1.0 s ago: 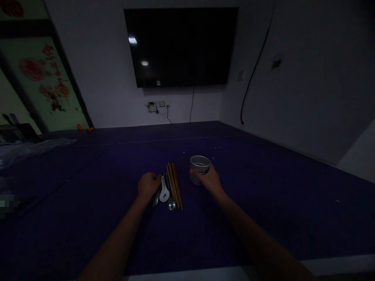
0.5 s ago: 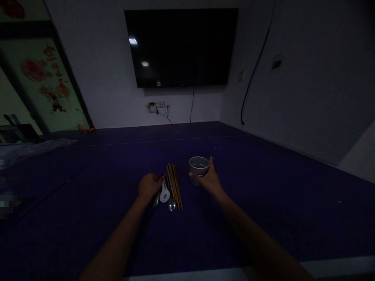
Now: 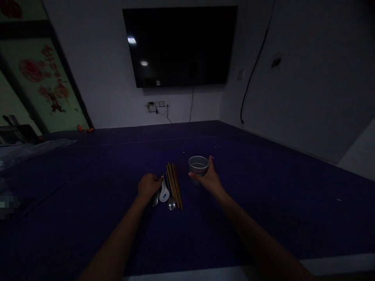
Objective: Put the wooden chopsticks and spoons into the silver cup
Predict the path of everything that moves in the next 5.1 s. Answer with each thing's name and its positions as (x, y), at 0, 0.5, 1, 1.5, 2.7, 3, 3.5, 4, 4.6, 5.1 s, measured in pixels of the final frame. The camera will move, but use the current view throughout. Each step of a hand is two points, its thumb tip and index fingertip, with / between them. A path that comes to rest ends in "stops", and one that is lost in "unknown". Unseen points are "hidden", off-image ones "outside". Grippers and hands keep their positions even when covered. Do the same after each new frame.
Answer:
pair of wooden chopsticks: (177, 186) (177, 186) (177, 186) (176, 183) (177, 184) (177, 183) (177, 183) (178, 182) (182, 181) (183, 181)
left hand: (162, 178)/(158, 186) (163, 179)/(158, 186) (161, 179)/(157, 185) (161, 179)/(157, 185) (174, 185)/(177, 180) (175, 185)/(176, 179) stops
right hand: (190, 174)/(212, 157) (191, 170)/(217, 151) (180, 183)/(175, 176) (175, 197)/(175, 199) (178, 193)/(174, 193) (178, 193)/(175, 194) (180, 189)/(178, 192) (183, 189)/(182, 192) (186, 188)/(183, 190) (188, 186)/(185, 186)

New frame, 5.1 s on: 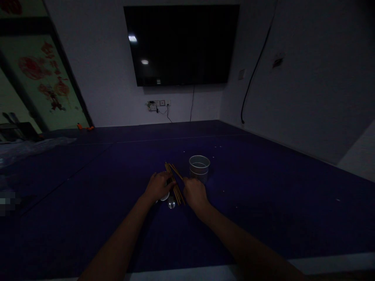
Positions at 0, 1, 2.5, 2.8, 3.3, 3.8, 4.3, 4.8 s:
pair of wooden chopsticks: (183, 180) (169, 161) (179, 162) (174, 160) (203, 163) (222, 151) (213, 155) (215, 154)
left hand: (175, 183)/(175, 177) (174, 168)/(175, 169) (181, 177)/(181, 178) (178, 173)/(179, 173) (180, 177)/(184, 170) (174, 172)/(175, 171) stops
right hand: (188, 185)/(184, 185) (181, 175)/(179, 166) (181, 181)/(177, 185) (180, 178)/(178, 171) (188, 169)/(185, 169) (213, 153)/(212, 159) (206, 159)/(207, 163) (208, 158)/(206, 158)

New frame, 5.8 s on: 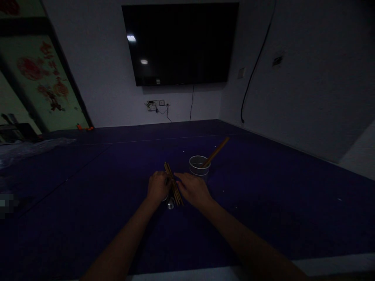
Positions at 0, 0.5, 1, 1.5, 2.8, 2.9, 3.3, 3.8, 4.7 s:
pair of wooden chopsticks: (175, 183) (174, 181) (175, 181) (175, 181) (179, 182) (180, 182) (181, 182) (171, 165) (179, 162)
left hand: (170, 180)/(171, 180) (172, 183)/(173, 183) (172, 182)/(175, 182) (173, 182)/(177, 183) (176, 185)/(179, 187) (176, 186)/(179, 188) (177, 186)/(178, 189) (173, 169)/(173, 170) (181, 175)/(179, 171)
right hand: (178, 182)/(172, 178) (175, 189)/(176, 191) (177, 190)/(178, 193) (179, 189)/(181, 193) (184, 185)/(185, 189) (184, 185)/(186, 189) (184, 184)/(186, 189) (179, 177)/(178, 182) (181, 181)/(178, 182)

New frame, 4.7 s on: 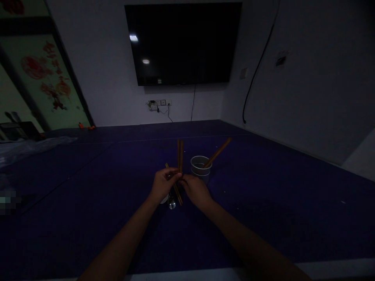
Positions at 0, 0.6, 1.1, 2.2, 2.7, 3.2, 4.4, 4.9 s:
pair of wooden chopsticks: (180, 162) (181, 161) (178, 161) (230, 150) (217, 154) stops
left hand: (182, 175)/(180, 171) (182, 177)/(182, 176) (181, 175)/(180, 174) (172, 171)/(175, 171) (174, 173)/(176, 173) (174, 173)/(176, 173) (172, 183)/(174, 183) (168, 181)/(172, 182)
right hand: (181, 181)/(178, 182) (182, 182)/(179, 182) (180, 182)/(179, 183) (220, 152)/(217, 160) (209, 159)/(211, 168) (213, 156)/(214, 166) (221, 154)/(218, 163) (181, 179)/(183, 183)

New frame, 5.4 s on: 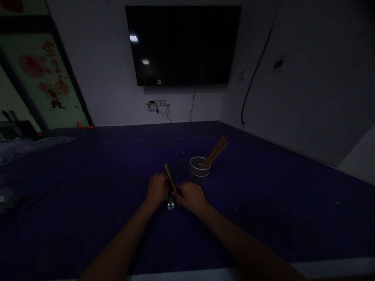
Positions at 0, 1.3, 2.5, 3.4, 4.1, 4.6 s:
pair of wooden chopsticks: (172, 183) hidden (173, 158) (235, 159) (217, 156) (212, 155)
left hand: (165, 183)/(171, 182) (166, 182)/(171, 182) (177, 171)/(177, 171) (165, 169)/(164, 160) (166, 169)/(166, 162) (166, 169)/(166, 163)

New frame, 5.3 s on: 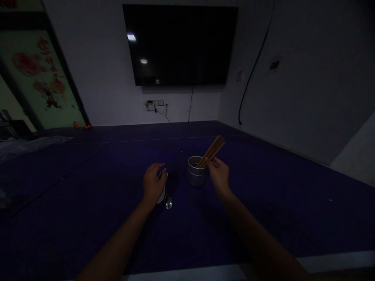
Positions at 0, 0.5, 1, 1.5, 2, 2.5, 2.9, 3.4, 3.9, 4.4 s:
white ceramic spoon: (162, 193) (162, 193) (162, 193) (163, 191) (163, 189) (163, 170) (178, 169) (199, 165) (196, 162) (196, 163)
left hand: (165, 170)/(166, 165) (164, 170)/(164, 167) (165, 175)/(161, 179) (166, 181)/(162, 184) (164, 175)/(163, 181) (157, 161)/(158, 166) (173, 173)/(177, 171) (177, 178)/(183, 168) (171, 172)/(175, 165) (171, 172)/(175, 166)
right hand: (206, 158)/(207, 155) (205, 158)/(204, 159) (203, 159)/(203, 161) (200, 161)/(200, 162) (205, 158)/(205, 159) (189, 174)/(185, 166) (183, 176)/(179, 171) (197, 168)/(192, 162) (196, 164)/(194, 166) (194, 166)/(193, 169)

